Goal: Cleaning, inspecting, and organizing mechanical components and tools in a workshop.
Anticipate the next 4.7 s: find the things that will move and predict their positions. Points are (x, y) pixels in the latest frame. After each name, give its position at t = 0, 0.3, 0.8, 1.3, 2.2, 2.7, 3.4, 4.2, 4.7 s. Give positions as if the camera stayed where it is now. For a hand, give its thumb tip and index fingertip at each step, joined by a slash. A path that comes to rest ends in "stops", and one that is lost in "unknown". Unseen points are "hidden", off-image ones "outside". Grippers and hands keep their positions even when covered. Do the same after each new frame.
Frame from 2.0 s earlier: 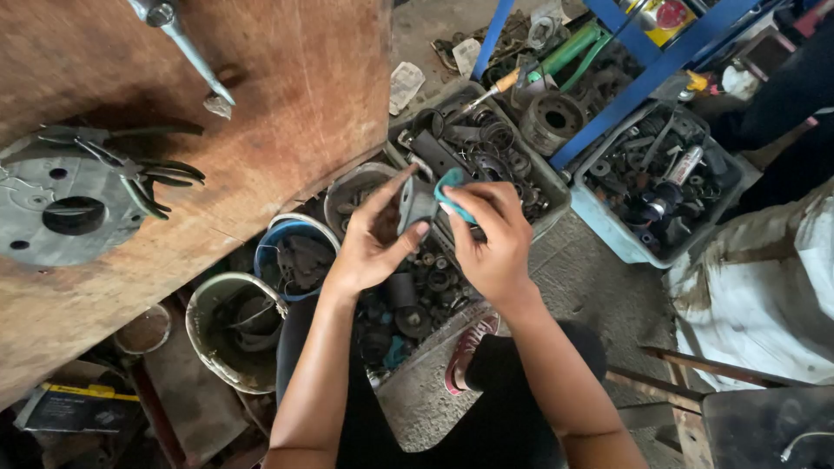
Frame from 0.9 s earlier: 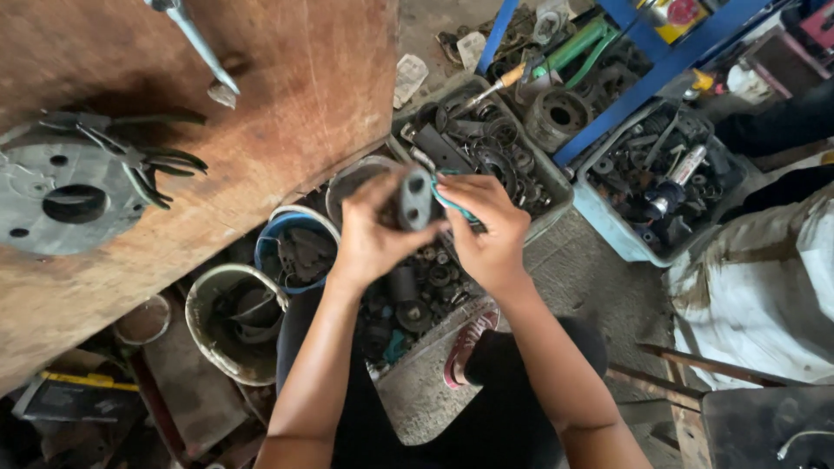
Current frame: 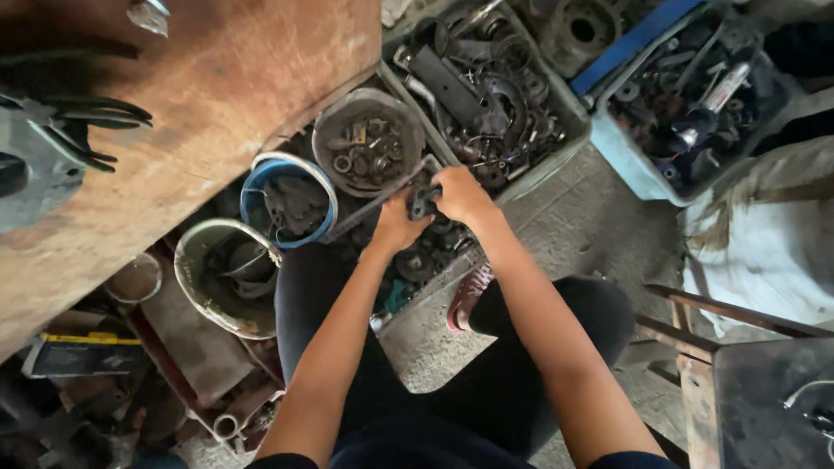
teal cleaning rag: hidden hidden hidden hidden hidden (424, 154) (416, 217) (404, 235) (428, 190)
gray oval two-hole mount: (420, 201) (424, 228) (435, 236) hidden hidden hidden hidden hidden hidden
metal bolt with round collar: hidden hidden hidden hidden (348, 154) (395, 138) (391, 157) (429, 188) (414, 184)
left hand: (432, 219)/(421, 191) (433, 240)/(422, 225) (431, 244)/(424, 224) (379, 169)/(370, 162) (361, 149)/(353, 147) (353, 140)/(371, 130) (382, 166)/(396, 143) (414, 198)/(434, 175) (367, 152)/(381, 149)
right hand: (436, 199)/(435, 187) (443, 230)/(441, 220) (441, 244)/(448, 234) (415, 212)/(416, 200) (410, 189)/(411, 180) (415, 150)/(404, 119) (407, 216)/(394, 201) (417, 220)/(411, 188) (430, 193)/(438, 161)

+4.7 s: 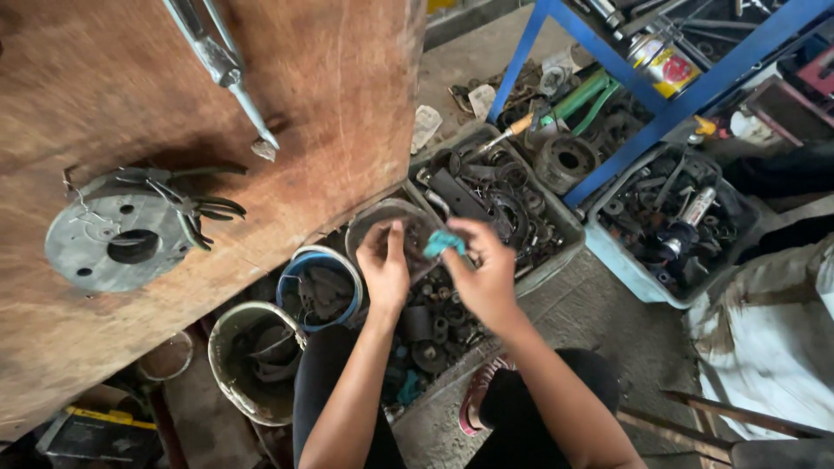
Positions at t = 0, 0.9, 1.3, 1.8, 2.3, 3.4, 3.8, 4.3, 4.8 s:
teal cleaning rag: (443, 244) (430, 254) (442, 239) (439, 218) (429, 221) (453, 238) (450, 251) (476, 241) (448, 248)
metal bolt with round collar: (432, 246) (413, 246) (423, 232) (440, 202) (434, 214) (431, 233) (429, 233) (430, 235) hidden
left hand: (396, 225)/(406, 225) (408, 229)/(414, 225) (408, 226)/(416, 235) (429, 229)/(430, 242) (437, 236)/(425, 237) (406, 232)/(416, 223) (401, 223)/(423, 220) (395, 220)/(425, 229) (423, 218)/(435, 217)
right hand: (444, 246)/(448, 222) (422, 266)/(428, 234) (443, 247)/(444, 225) (448, 244)/(442, 228) (446, 256)/(439, 235) (445, 242)/(442, 233) (430, 258)/(439, 234) (450, 245)/(449, 243) (464, 231)/(441, 245)

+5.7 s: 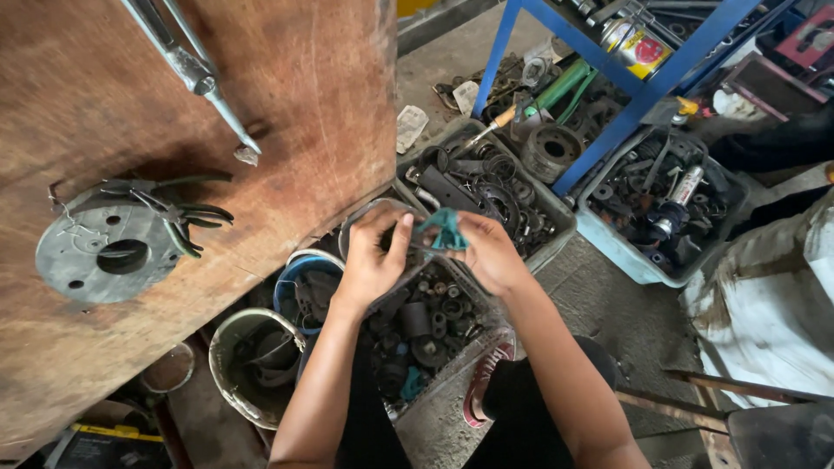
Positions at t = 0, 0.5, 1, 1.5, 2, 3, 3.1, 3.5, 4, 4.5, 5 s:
teal cleaning rag: (444, 231) (429, 267) (415, 245) (442, 220) (418, 216) (428, 228) (436, 240) (457, 230) (455, 249) (446, 238) (430, 234)
metal bolt with round collar: hidden hidden (407, 221) (392, 212) hidden hidden (403, 222) (423, 226) (437, 245) (426, 240) (417, 235)
left hand: (409, 218)/(415, 219) (416, 216)/(417, 226) (409, 235)/(411, 220) (396, 224)/(386, 204) (427, 238)/(420, 218) (412, 216)/(417, 215) (394, 211)/(398, 205) (417, 239)/(417, 210) (434, 264)/(434, 230) (434, 261)/(434, 229) (414, 237)/(408, 228)
right hand: (460, 217)/(438, 216) (424, 260)/(419, 262) (428, 245)/(424, 228) (447, 232)/(444, 219) (439, 238)/(430, 221) (442, 241)/(441, 231) (452, 231)/(446, 221) (464, 229)/(462, 212) (458, 248)/(452, 233) (464, 239)/(460, 230) (430, 249)/(429, 232)

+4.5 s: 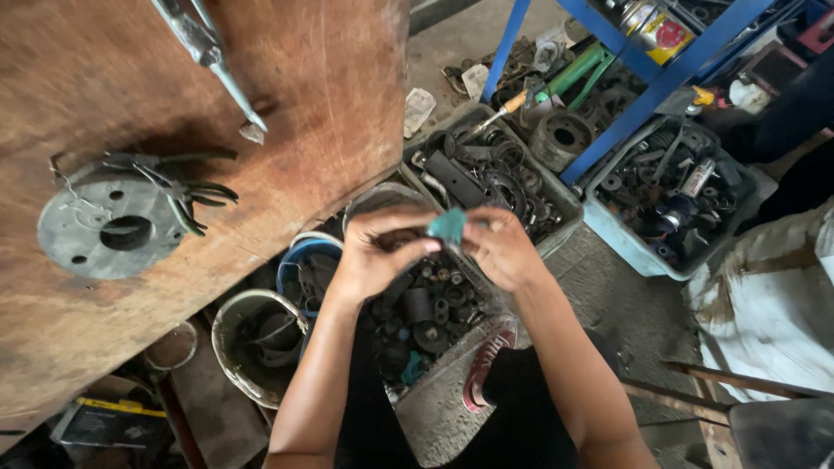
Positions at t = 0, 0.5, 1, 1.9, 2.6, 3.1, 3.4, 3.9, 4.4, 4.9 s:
teal cleaning rag: (447, 227) (431, 222) (413, 228) (446, 175) (411, 172) (392, 176) (384, 175) (361, 193) (353, 187) (340, 201)
metal bolt with round collar: (427, 228) (417, 223) (410, 222) hidden hidden hidden hidden hidden hidden hidden
left hand: (435, 249)/(435, 217) (415, 224)/(409, 214) (401, 215)/(410, 220) (405, 205)/(409, 224) (382, 257)/(362, 250) (395, 236)/(393, 229) (407, 244)/(399, 230) (400, 231)/(385, 214) (400, 231)/(397, 222) (304, 207)/(323, 211)
right hand: (466, 228)/(462, 218) (431, 237)/(430, 220) (420, 241)/(417, 224) (440, 180)/(444, 170) (411, 177)/(408, 171) (393, 180)/(389, 174) (385, 179)/(379, 173) (363, 198)/(356, 191) (351, 192)/(348, 187) (350, 216)/(343, 211)

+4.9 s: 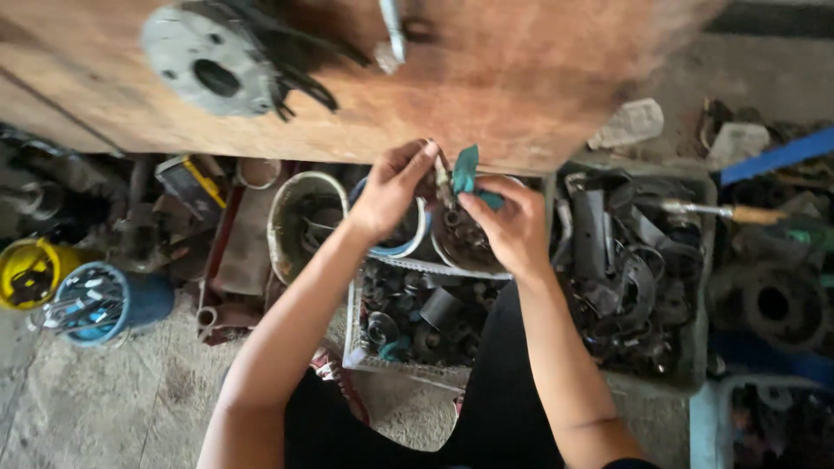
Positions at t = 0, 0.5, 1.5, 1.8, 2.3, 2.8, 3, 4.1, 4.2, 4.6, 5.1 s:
teal cleaning rag: (469, 176) (400, 240) (433, 218) (422, 212) (431, 224) (446, 210) (451, 218) (502, 221) hidden hidden hidden
spark plug: (443, 180) (397, 207) (395, 229) (406, 227) (420, 254) (424, 224) (437, 223) (487, 242) hidden hidden hidden
left hand: (431, 148)/(445, 168) (386, 189)/(404, 213) (378, 249)/(376, 238) (395, 259)/(397, 240) (404, 269)/(430, 286) (401, 243)/(427, 281) (422, 248)/(430, 277) (422, 236)/(415, 218) (423, 236)/(417, 219) (426, 241)/(417, 222) (428, 243)/(417, 227)
right hand: (460, 201)/(462, 187) (402, 256)/(397, 251) (433, 237)/(440, 219) (420, 228)/(429, 208) (444, 239)/(431, 215) (438, 242)/(428, 222) (446, 242)/(435, 223) (488, 233)/(507, 230) (491, 244)/(512, 226) (508, 231)/(512, 214) (511, 233)/(512, 232)

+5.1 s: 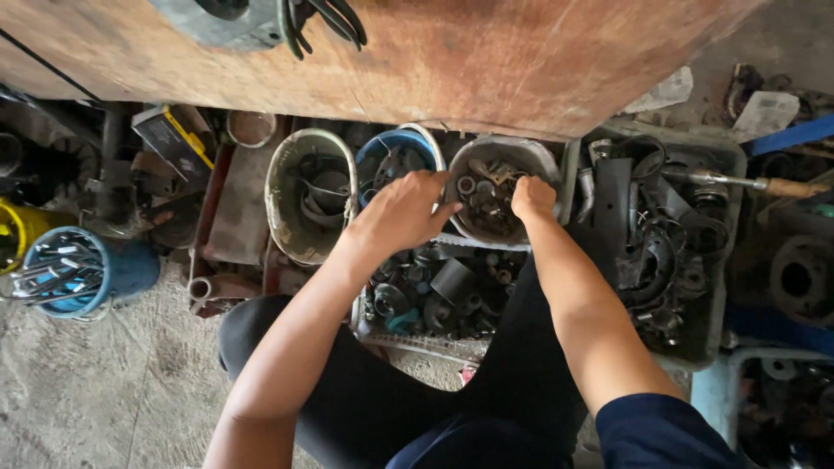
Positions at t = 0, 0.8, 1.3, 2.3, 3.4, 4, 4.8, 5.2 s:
teal cleaning rag: hidden hidden (522, 180) (536, 152) (412, 177) (422, 168) (454, 174) (446, 178)
shiny metal ring: hidden hidden hidden (504, 155) (422, 147) (430, 153) (441, 162) (439, 175)
left hand: (457, 206)/(443, 189) (458, 203)/(446, 184) (458, 200)/(445, 180) (471, 202)/(457, 151) (399, 122)/(421, 140) (411, 137)/(454, 149) (444, 171)/(457, 145) (428, 135)/(449, 130)
right hand: (524, 195)/(525, 193) (515, 196)/(526, 192) (527, 184)/(530, 185) (530, 157)/(530, 156) (441, 218)/(416, 202) (419, 200)/(421, 175) (470, 171)/(458, 153) (461, 180)/(460, 162)

